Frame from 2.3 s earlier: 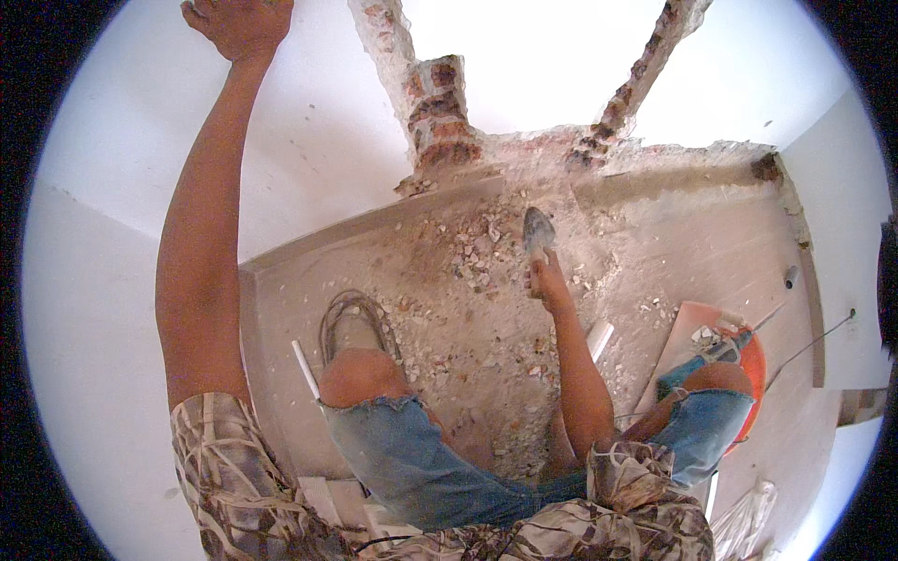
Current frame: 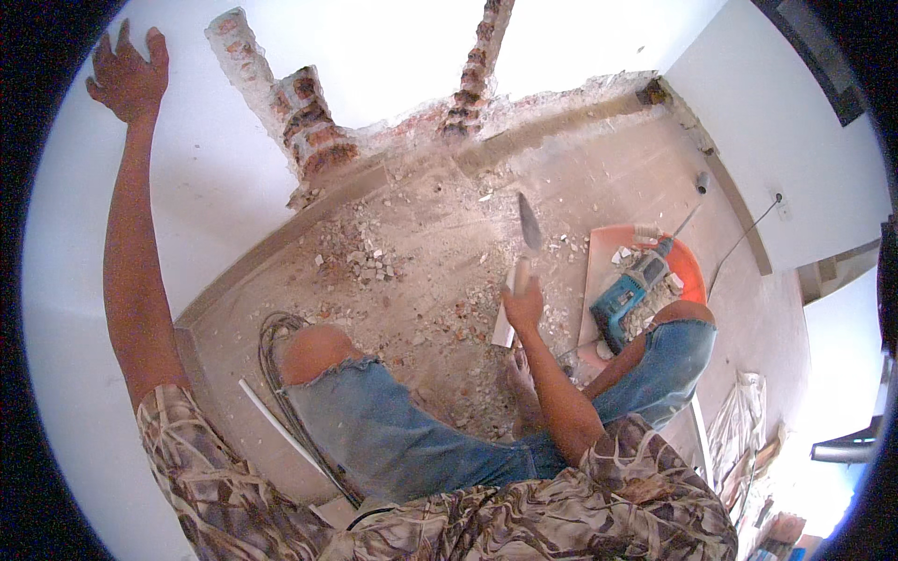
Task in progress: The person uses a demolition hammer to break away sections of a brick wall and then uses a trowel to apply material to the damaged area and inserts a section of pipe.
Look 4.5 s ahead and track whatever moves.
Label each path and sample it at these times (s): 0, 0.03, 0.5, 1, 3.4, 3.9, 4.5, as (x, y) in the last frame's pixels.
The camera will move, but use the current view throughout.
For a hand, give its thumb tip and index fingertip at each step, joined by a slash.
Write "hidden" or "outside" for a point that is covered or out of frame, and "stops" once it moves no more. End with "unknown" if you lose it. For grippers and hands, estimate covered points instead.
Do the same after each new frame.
pointed steel trowel: (529, 231) (538, 237) (563, 199) (748, 397) hidden hidden hidden
blue demolition hammer: (631, 288) (631, 288) (631, 288) (631, 288) (654, 264) (659, 264) (657, 178)
right hand: (496, 285)/(522, 275) (503, 290)/(530, 282) (526, 257)/(559, 245) (709, 419)/(718, 423) (649, 313)/(672, 304) (638, 263)/(664, 252) (676, 155)/(696, 142)

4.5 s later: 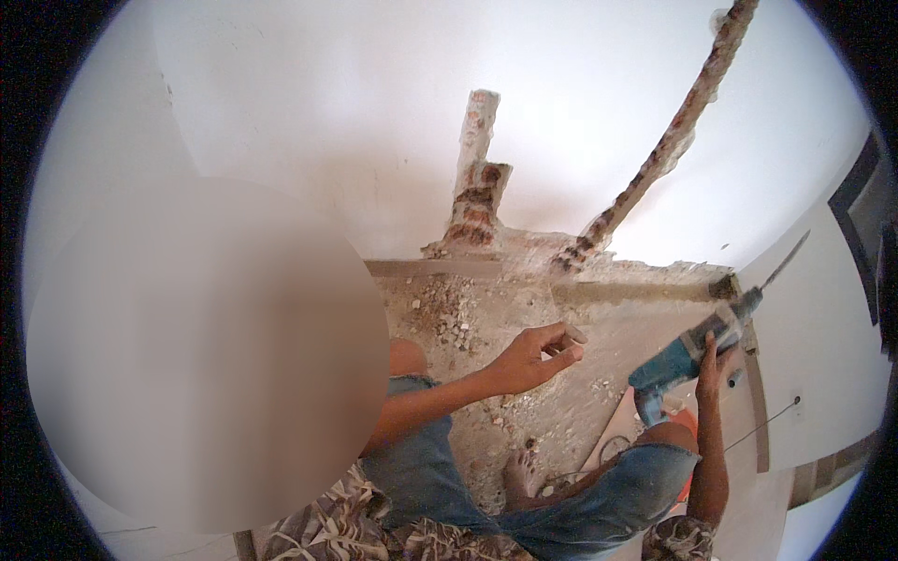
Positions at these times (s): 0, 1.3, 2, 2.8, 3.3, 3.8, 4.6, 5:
blue demolition hammer: (692, 351) (557, 380) (539, 375) (541, 364) (554, 329) (571, 371) (573, 347) (610, 338)
left hand: (577, 352)/(577, 347) (518, 307)/(533, 329) (508, 318)/(522, 335) (509, 314)/(524, 330) (525, 283)/(533, 299) (536, 302)/(541, 320) (543, 286)/(547, 304) (564, 276)/(576, 293)
right hand: (711, 334)/(730, 329) (521, 467)/(558, 413) (506, 467)/(538, 418) (512, 459)/(542, 408) (536, 434)/(563, 377) (541, 451)/(576, 397) (547, 435)/(574, 382) (593, 405)/(620, 355)

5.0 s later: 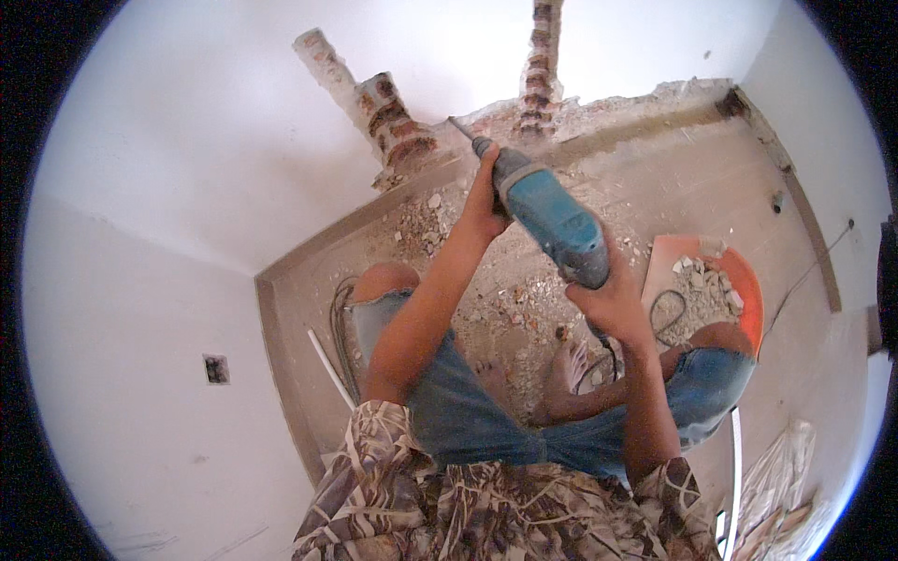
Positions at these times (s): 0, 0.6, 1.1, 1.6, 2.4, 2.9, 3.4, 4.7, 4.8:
blue demolition hammer: (537, 202) (541, 263) (530, 250) (545, 196) (547, 229) (550, 182) (574, 253) stops
left hand: (491, 149)/(522, 160) (511, 191)/(527, 202) (500, 181)/(515, 191) (498, 136)/(527, 150) (513, 165)/(528, 175) (505, 123)/(536, 136) (547, 175)/(556, 191) (544, 172)/(549, 182) (544, 173)/(549, 183)
right hand: (570, 287)/(585, 214) (554, 356)/(584, 287) (539, 337)/(575, 276) (578, 276)/(598, 196) (562, 319)/(590, 255) (582, 261)/(596, 186) (578, 341)/(605, 286) stops

